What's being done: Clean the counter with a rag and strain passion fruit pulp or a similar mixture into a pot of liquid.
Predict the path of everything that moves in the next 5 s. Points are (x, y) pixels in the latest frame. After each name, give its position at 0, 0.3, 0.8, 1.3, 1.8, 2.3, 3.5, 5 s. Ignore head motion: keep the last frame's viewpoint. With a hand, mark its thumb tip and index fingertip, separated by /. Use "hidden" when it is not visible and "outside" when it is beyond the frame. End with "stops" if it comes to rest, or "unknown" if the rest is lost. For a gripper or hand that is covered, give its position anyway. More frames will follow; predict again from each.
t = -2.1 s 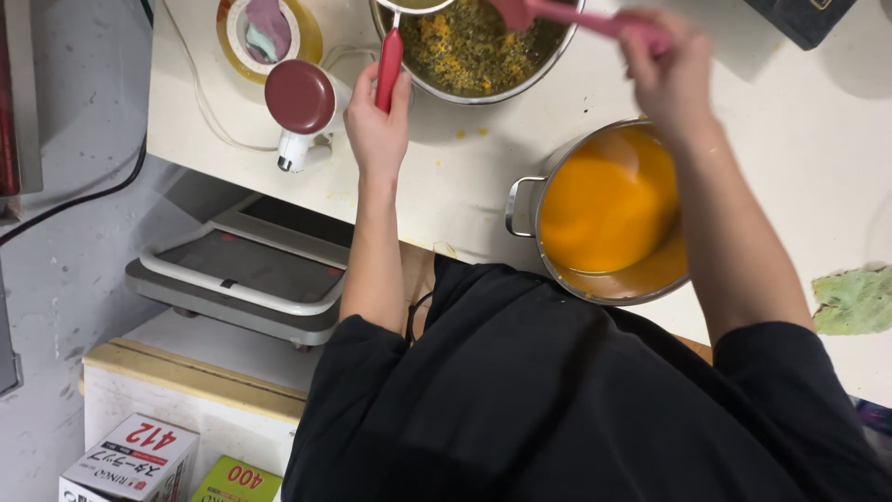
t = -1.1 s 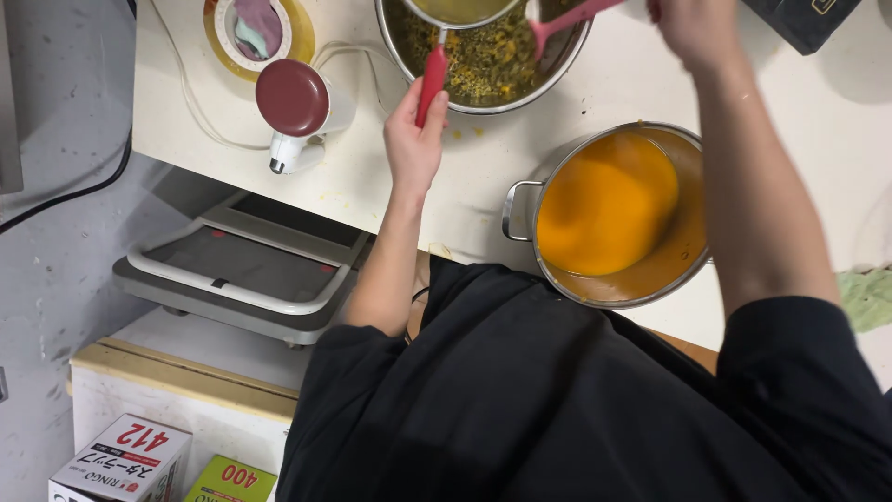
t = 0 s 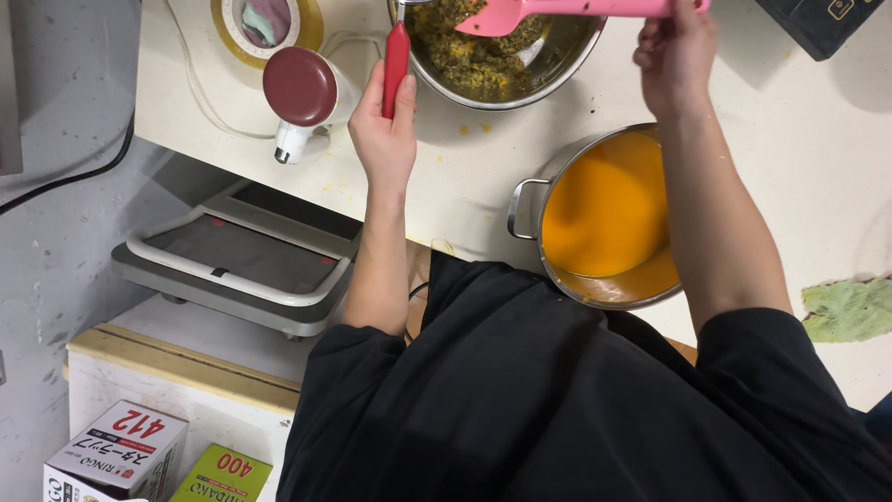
red-handled mesh strainer: (401, 21) (434, 4) outside outside outside outside outside outside
pink silicone spatula: (574, 6) (534, 6) outside outside outside outside outside outside
left hand: (409, 78)/(398, 51) (415, 86)/(405, 62) (415, 91)/(411, 103) (431, 92)/(424, 99) (431, 84)/(418, 81) (431, 90)/(415, 80) (447, 110)/(437, 97) (501, 109)/(499, 97)
right hand: outside/(661, 14) outside/(696, 4) outside outside/(686, 0) outside outside outside outside

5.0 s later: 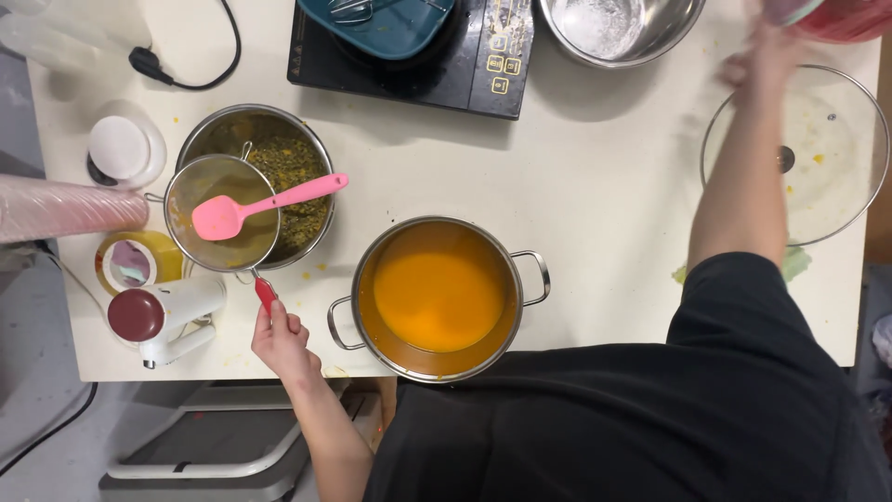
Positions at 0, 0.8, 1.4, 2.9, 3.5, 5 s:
red-handled mesh strainer: (222, 213) (225, 193) (253, 221) (582, 320) (417, 299) (352, 260)
pink silicone spatula: (269, 204) (269, 204) (269, 204) (628, 373) (480, 354) (485, 336)
stainless steel mixing bowl: (619, 20) (613, 177) (568, 333) stops
left hand: (276, 302)/(277, 292) (266, 286)/(267, 275) (285, 312)/(285, 296) (511, 389)/(510, 368) (373, 384)/(378, 362) (312, 359)/(317, 339)
right hand: (762, 13)/(771, 18) (646, 226)/(629, 231) (650, 312)/(654, 319) (731, 403)/(703, 367) (576, 349)/(568, 341) (526, 330)/(544, 328)

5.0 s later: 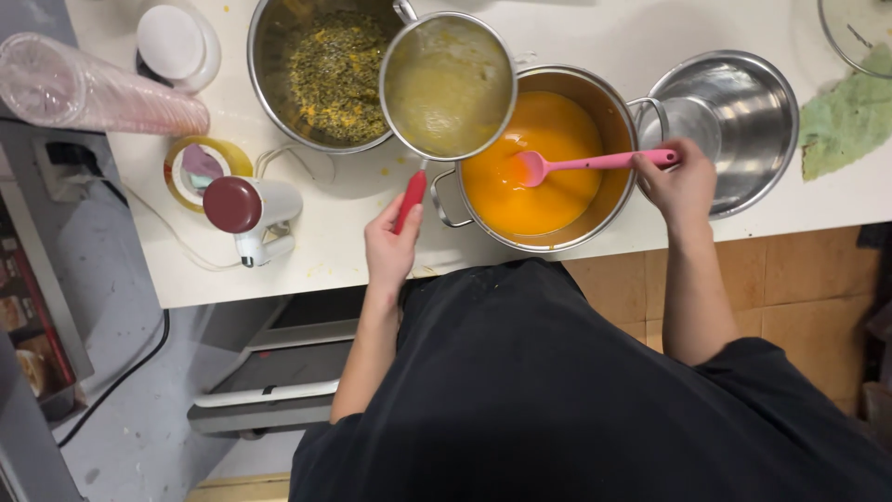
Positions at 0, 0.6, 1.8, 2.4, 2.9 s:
red-handled mesh strainer: (447, 86) (455, 90) (467, 97) (454, 100) (363, 121)
pink silicone spatula: (596, 163) (569, 159) (570, 161) (556, 161) (556, 161)
stainless steel mixing bowl: (332, 67) (332, 67) (332, 67) (332, 67) (296, 69)
left hand: (417, 207)/(415, 190) (427, 207)/(422, 188) (430, 208)/(427, 189) (421, 213)/(414, 195) (370, 244)/(363, 226)
right hand: (635, 158)/(653, 153) (603, 157)/(629, 146) (561, 165)/(560, 158) (594, 98)/(593, 93) (403, 18)/(401, 4)

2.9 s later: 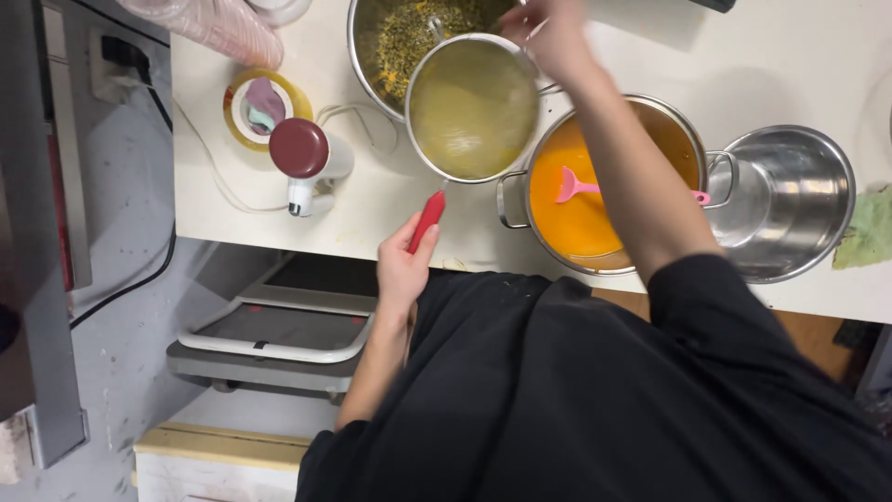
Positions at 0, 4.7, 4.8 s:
red-handled mesh strainer: (472, 109) outside outside
left hand: (438, 227)/(434, 208) (810, 331)/(799, 309) (810, 332)/(798, 310)

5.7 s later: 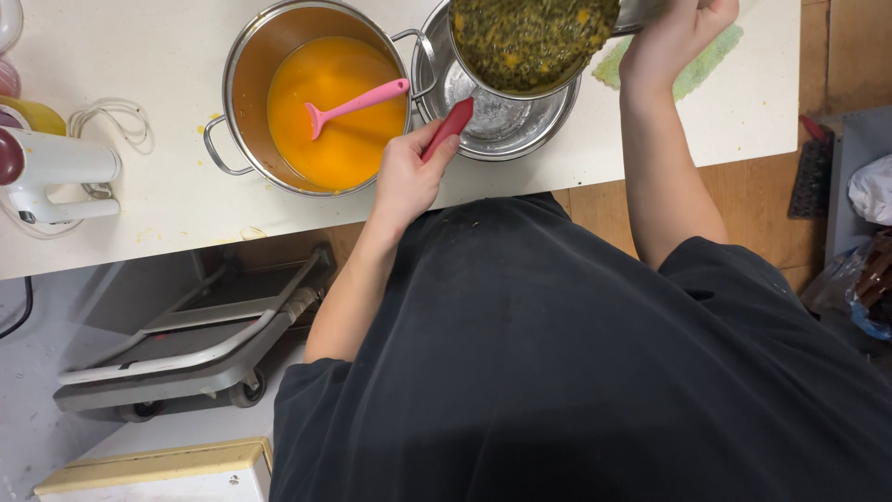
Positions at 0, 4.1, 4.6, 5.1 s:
red-handled mesh strainer: (527, 33) (510, 34) (501, 23) (499, 26)
stainless steel mixing bowl: (630, 14) hidden hidden outside

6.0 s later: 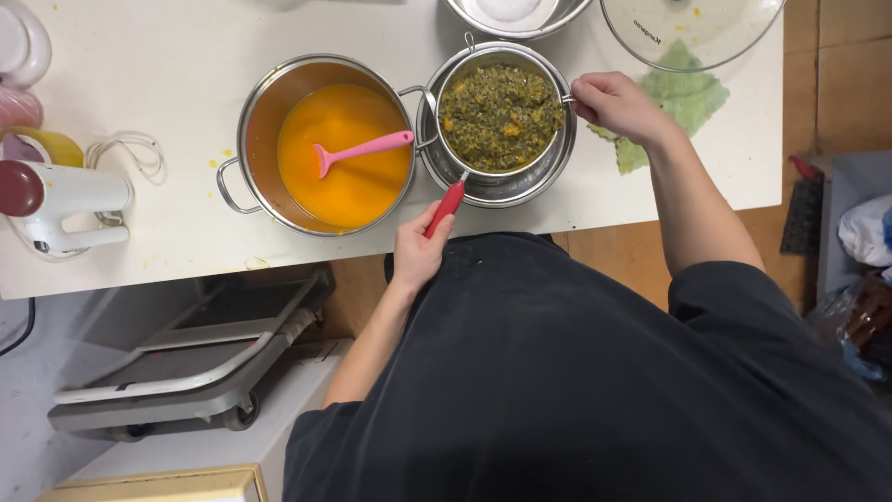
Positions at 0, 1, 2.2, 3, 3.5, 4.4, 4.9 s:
red-handled mesh strainer: (499, 112) (507, 120) (491, 121) (491, 132) stops
pink silicone spatula: (362, 149) (362, 149) (362, 149) (362, 149) (363, 172) (411, 163) (610, 188)
stainless steel mixing bowl: (496, 128) (496, 128) (491, 142) (489, 153) stops
left hand: (452, 219)/(450, 202) (472, 213)/(463, 210) (470, 213)/(448, 179) (179, 197)/(164, 183) (165, 179)/(156, 168) (203, 216)/(192, 205) (442, 259)/(444, 235)
right hand: (575, 85)/(581, 113) (604, 111)/(592, 115) (558, 163)/(563, 134) (500, 168)/(502, 158) (338, 174)/(341, 167) (391, 202)/(393, 183) (581, 241)/(579, 238)

